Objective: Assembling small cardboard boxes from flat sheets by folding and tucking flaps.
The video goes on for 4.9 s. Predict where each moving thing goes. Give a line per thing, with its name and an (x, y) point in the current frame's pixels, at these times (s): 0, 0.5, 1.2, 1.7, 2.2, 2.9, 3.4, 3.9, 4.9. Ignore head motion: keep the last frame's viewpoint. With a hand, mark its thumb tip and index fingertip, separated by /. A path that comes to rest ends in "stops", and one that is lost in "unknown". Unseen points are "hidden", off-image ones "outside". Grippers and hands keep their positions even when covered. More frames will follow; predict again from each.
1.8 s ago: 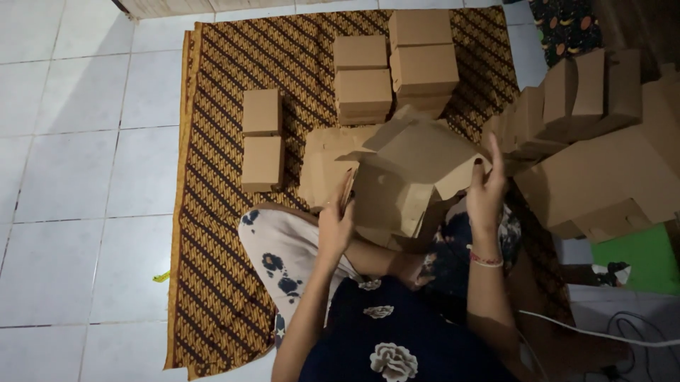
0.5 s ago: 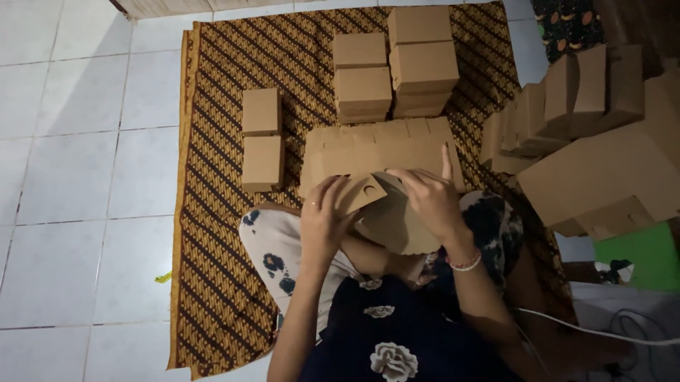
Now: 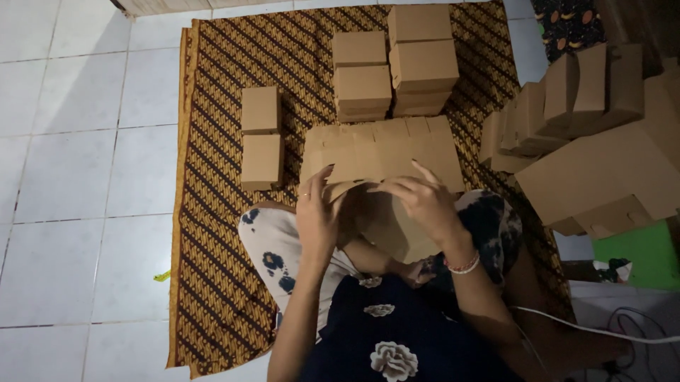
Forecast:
brown cardboard box: (382, 210) (382, 203) (379, 198) (375, 191) (376, 193) (374, 193) (375, 191) (375, 193) (370, 187)
left hand: (346, 196)/(331, 166) (360, 203)/(347, 166) (387, 204)/(371, 200) (380, 194)/(375, 194) (371, 191)/(374, 207) (371, 191)/(377, 201) (370, 191)/(378, 196) (370, 190)/(376, 191) (370, 191)/(368, 177)
right hand: (398, 190)/(381, 187) (390, 189)/(388, 176) (388, 175)/(386, 174) (392, 173)/(389, 171) (391, 176)/(390, 181) (389, 181)/(393, 183) (388, 183)/(393, 185) (387, 181)/(394, 182) (387, 184)/(390, 170)

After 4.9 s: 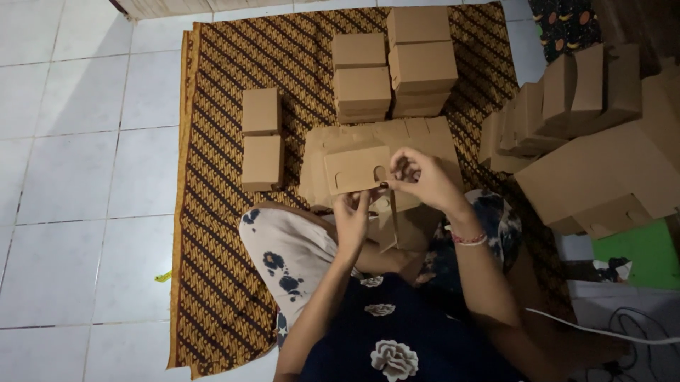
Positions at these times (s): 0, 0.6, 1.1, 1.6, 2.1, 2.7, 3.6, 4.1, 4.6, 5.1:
brown cardboard box: (370, 187) (372, 188) (359, 189) (346, 182) (331, 188) (333, 191) (367, 201) (366, 201) (367, 201) (372, 206)
left hand: (370, 191)/(368, 177) (372, 204)/(365, 185) (371, 196)/(355, 172) (353, 177)/(339, 205) (328, 168)/(342, 190) (327, 176)/(330, 202) (354, 190)/(354, 193) (397, 213)/(392, 219) (391, 206)/(400, 212) (390, 195)/(397, 193)
right hand: (387, 184)/(390, 170) (391, 189)/(388, 139) (380, 197)/(379, 152) (395, 175)/(393, 149) (372, 212)/(378, 191) (374, 212)/(378, 211) (386, 189)/(398, 195) (392, 189)/(396, 193) (398, 185)/(400, 185) (395, 184)/(402, 183)

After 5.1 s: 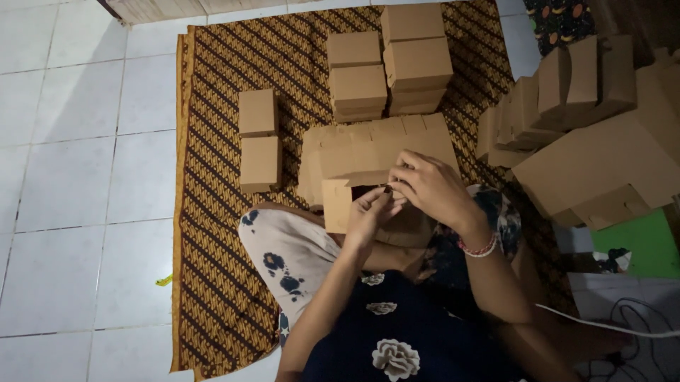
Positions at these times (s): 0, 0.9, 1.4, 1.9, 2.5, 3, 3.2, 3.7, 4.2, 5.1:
brown cardboard box: (370, 204) (367, 200) (365, 196) (364, 193) (361, 190) (372, 184) (375, 177) (379, 182) (381, 158) (377, 158)
left hand: (387, 192)/(395, 190) (381, 190)/(388, 190) (381, 193)/(384, 186) (378, 193)/(379, 185) (358, 181)/(350, 189) (329, 186)/(331, 186) (330, 187)/(333, 185) (328, 184)/(341, 175) (407, 216)/(401, 191) (376, 200)/(310, 161)
right hand: (392, 182)/(399, 180) (387, 183)/(397, 181) (387, 179)/(393, 178) (388, 181)/(393, 179) (391, 189)/(387, 170) (402, 172)/(431, 130) (409, 161)/(415, 125) (422, 151)/(415, 128) (439, 133)/(439, 99) (442, 145)/(449, 104)

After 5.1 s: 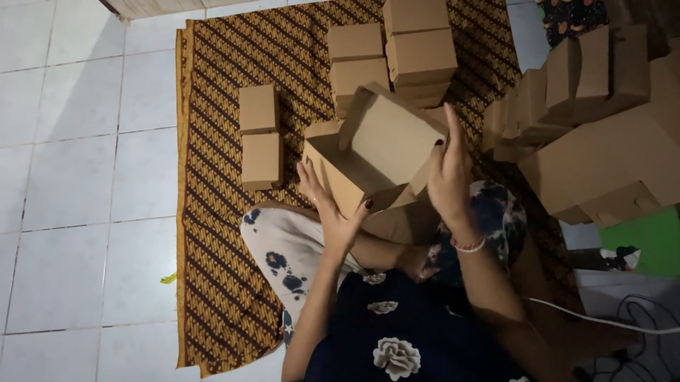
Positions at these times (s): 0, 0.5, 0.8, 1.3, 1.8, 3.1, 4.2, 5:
brown cardboard box: (376, 157) (372, 151) (367, 153) (378, 152) (357, 167) (351, 163) (347, 165) (363, 163)
left hand: (376, 199)/(308, 161) (367, 200)/(299, 149) (360, 208)/(292, 145) (376, 221)/(308, 156) (378, 210)/(300, 147) (382, 202)/(322, 169) (375, 194)/(317, 164) (367, 219)/(306, 152)
right hand: (442, 143)/(449, 101) (443, 151)/(439, 119) (437, 159)/(432, 128) (447, 155)/(448, 122) (401, 173)/(387, 154) (392, 179)/(375, 163) (382, 181)/(362, 175) (373, 211)/(379, 182)

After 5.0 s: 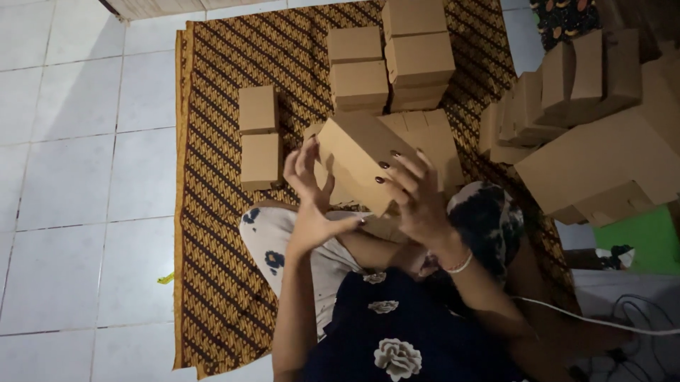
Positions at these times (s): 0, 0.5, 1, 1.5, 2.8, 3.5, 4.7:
brown cardboard box: (363, 161) (364, 176) (375, 193) (385, 146) (343, 39) (351, 35) (351, 35)
left hand: (366, 218)/(305, 151) (315, 176)/(312, 154) (350, 209)/(323, 185) (357, 230)/(353, 209) (367, 231)/(363, 222) (367, 231)/(362, 222) (372, 231)/(366, 227)
right hand: (372, 210)/(378, 181) (383, 209)/(378, 214) (401, 218)/(412, 205) (405, 166)/(415, 171) (363, 42)/(361, 51) (343, 117)/(336, 112) (435, 169)/(460, 160)

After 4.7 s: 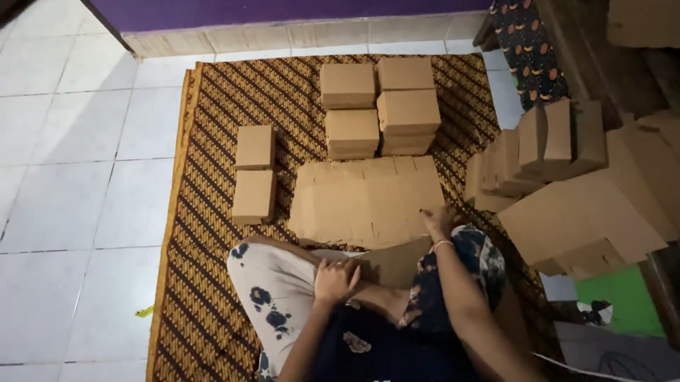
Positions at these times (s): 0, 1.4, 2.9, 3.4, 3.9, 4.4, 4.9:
flat die-cut cardboard sheet: (368, 202) (369, 203) (347, 193) (327, 223) (342, 233) (362, 237) (369, 241)
left hand: (359, 269)/(353, 264) (361, 269)/(355, 266) (348, 242)/(326, 216) (329, 236)/(314, 212) (308, 256)/(313, 227) (311, 240)/(303, 214) (342, 238)/(340, 255)
right hand: (423, 210)/(448, 203) (428, 205)/(446, 194) (395, 219)/(398, 207) (343, 291)/(337, 277) (399, 208)/(403, 182) (407, 211)/(400, 209) (401, 228)/(391, 229)

